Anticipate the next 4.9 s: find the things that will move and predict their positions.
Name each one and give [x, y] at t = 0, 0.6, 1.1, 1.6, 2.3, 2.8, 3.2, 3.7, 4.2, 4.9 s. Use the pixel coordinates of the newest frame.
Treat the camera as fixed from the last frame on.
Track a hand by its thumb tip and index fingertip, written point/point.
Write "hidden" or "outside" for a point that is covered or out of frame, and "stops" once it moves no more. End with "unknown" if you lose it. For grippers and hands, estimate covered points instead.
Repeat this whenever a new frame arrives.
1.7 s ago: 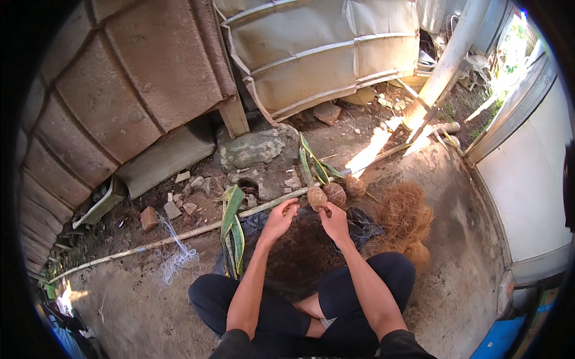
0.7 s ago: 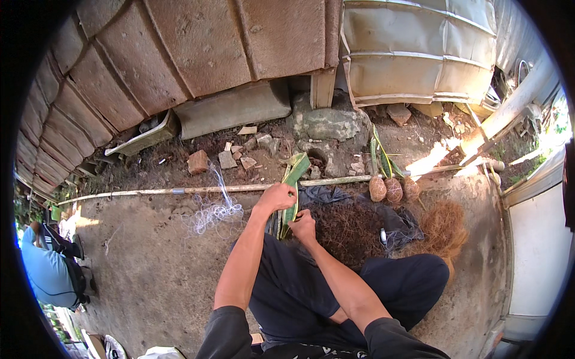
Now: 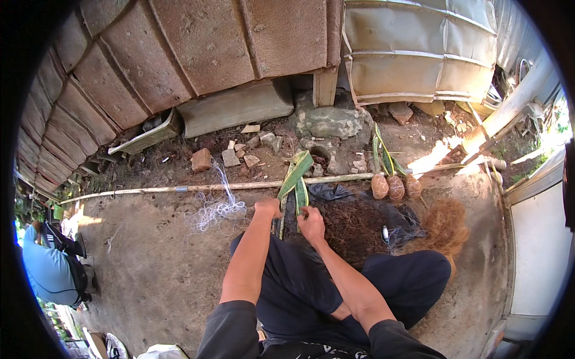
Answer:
long mottled snake plant leaf: [284, 199] [286, 190] [294, 186] [296, 190] [313, 183] [339, 172] [382, 171] [421, 185] [411, 179] [374, 177]
long-stemmed green snake plant leaf: [293, 180] [292, 180] [297, 175] [291, 173] [280, 163] [279, 171] stops
left hand: [278, 216]/[272, 212] [279, 210]/[279, 209] [289, 206]/[286, 199] [284, 213]/[280, 207] [280, 196]/[275, 197] [327, 226]/[318, 229] [398, 249]/[381, 265] [416, 247]/[400, 252] [399, 233]/[393, 235] [364, 227]/[362, 224]
right hand: [300, 215]/[303, 211] [284, 220]/[290, 221] [304, 209]/[307, 201] [299, 213]/[301, 203] [314, 221]/[315, 210] [346, 218]/[344, 210] [375, 223]/[368, 229] [400, 222]/[388, 234] [392, 219]/[381, 231] [365, 211]/[352, 210]

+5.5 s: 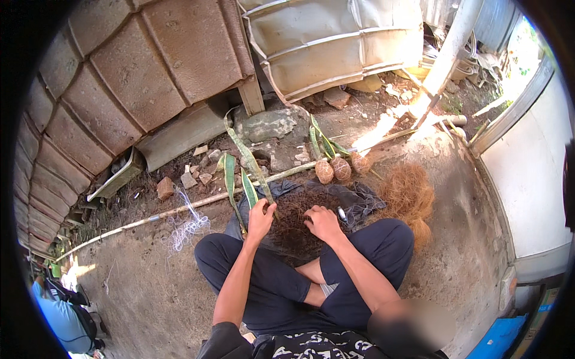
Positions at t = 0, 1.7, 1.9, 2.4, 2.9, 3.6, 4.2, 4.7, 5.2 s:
long mottled snake plant leaf: [252, 164] [255, 160] [262, 163] [272, 155] [280, 155] [275, 161] [290, 162] [242, 157] [266, 158]
left hand: [274, 205]/[267, 210] [279, 200]/[273, 202] [281, 199]/[276, 201] [285, 200]/[279, 200] [287, 205]/[282, 205] [283, 209]/[278, 205] [286, 213]/[281, 209] [264, 200]/[262, 203] [282, 201]/[281, 203]
right hand: [307, 224]/[307, 215] [297, 225]/[299, 223] [298, 223]/[300, 221] [328, 199]/[328, 201] [384, 172]/[383, 173] [367, 196]/[365, 191] [321, 222]/[323, 217] [321, 208]/[322, 206] [320, 207]/[318, 205]

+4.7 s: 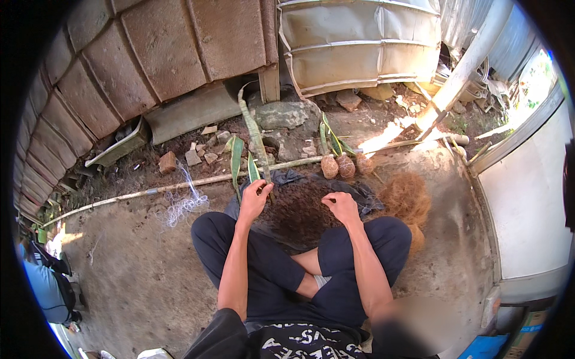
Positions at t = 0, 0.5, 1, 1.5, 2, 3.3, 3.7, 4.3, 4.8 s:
long mottled snake plant leaf: [257, 139] [280, 144] [289, 148] [277, 148] [298, 166] [298, 161] [298, 161] [286, 159] [266, 156]
left hand: [272, 184]/[269, 187] [289, 188]/[288, 190] [297, 197]/[292, 194] [293, 192]/[286, 194] [309, 208]/[304, 208] [301, 207]/[296, 206] [299, 207]/[296, 206] [294, 203]/[288, 207] [285, 197]/[278, 199]
right hand: [325, 201]/[325, 200] [325, 199]/[323, 197] [315, 212]/[313, 212] [316, 207]/[315, 206] [315, 205]/[313, 206] [313, 204]/[311, 205] [319, 200]/[319, 200] [331, 196]/[328, 194] [344, 181]/[338, 185]

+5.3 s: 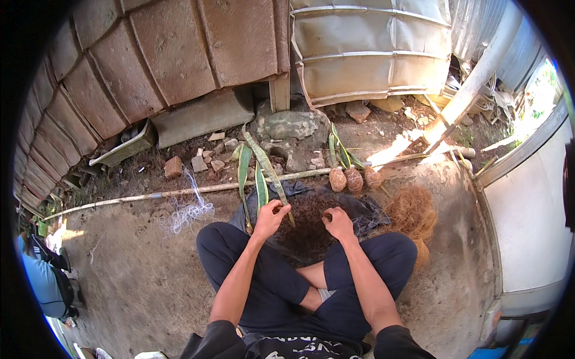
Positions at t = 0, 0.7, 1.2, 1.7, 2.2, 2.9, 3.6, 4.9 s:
long mottled snake plant leaf: [269, 169] [260, 160] [261, 158] [262, 158] [265, 157] [269, 159] [277, 163] [267, 175]
left hand: [289, 207]/[282, 213] [281, 198]/[275, 199] [281, 196]/[276, 197] [282, 197]/[277, 199] [283, 199]/[277, 200] [285, 201]/[279, 204] [290, 202]/[286, 205] [280, 205]/[274, 207]
right hand: [324, 218]/[326, 213] [293, 234]/[289, 214] [304, 235]/[297, 215] [332, 236]/[312, 216] [321, 243]/[321, 206] [323, 225]/[322, 207] [323, 210]/[328, 201] [322, 200]/[323, 201]

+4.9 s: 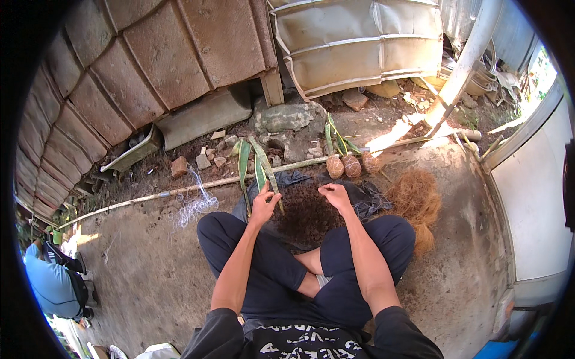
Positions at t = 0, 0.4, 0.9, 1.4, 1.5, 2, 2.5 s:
long mottled snake plant leaf: [267, 167] [269, 160] [268, 156] [266, 156] [267, 156] [271, 153] [273, 155]
right hand: [322, 188]/[323, 190] [332, 180]/[329, 181] [332, 187]/[332, 187] [315, 218]/[325, 193] [313, 220]/[323, 193] [313, 224]/[322, 198] [317, 225]/[320, 200]

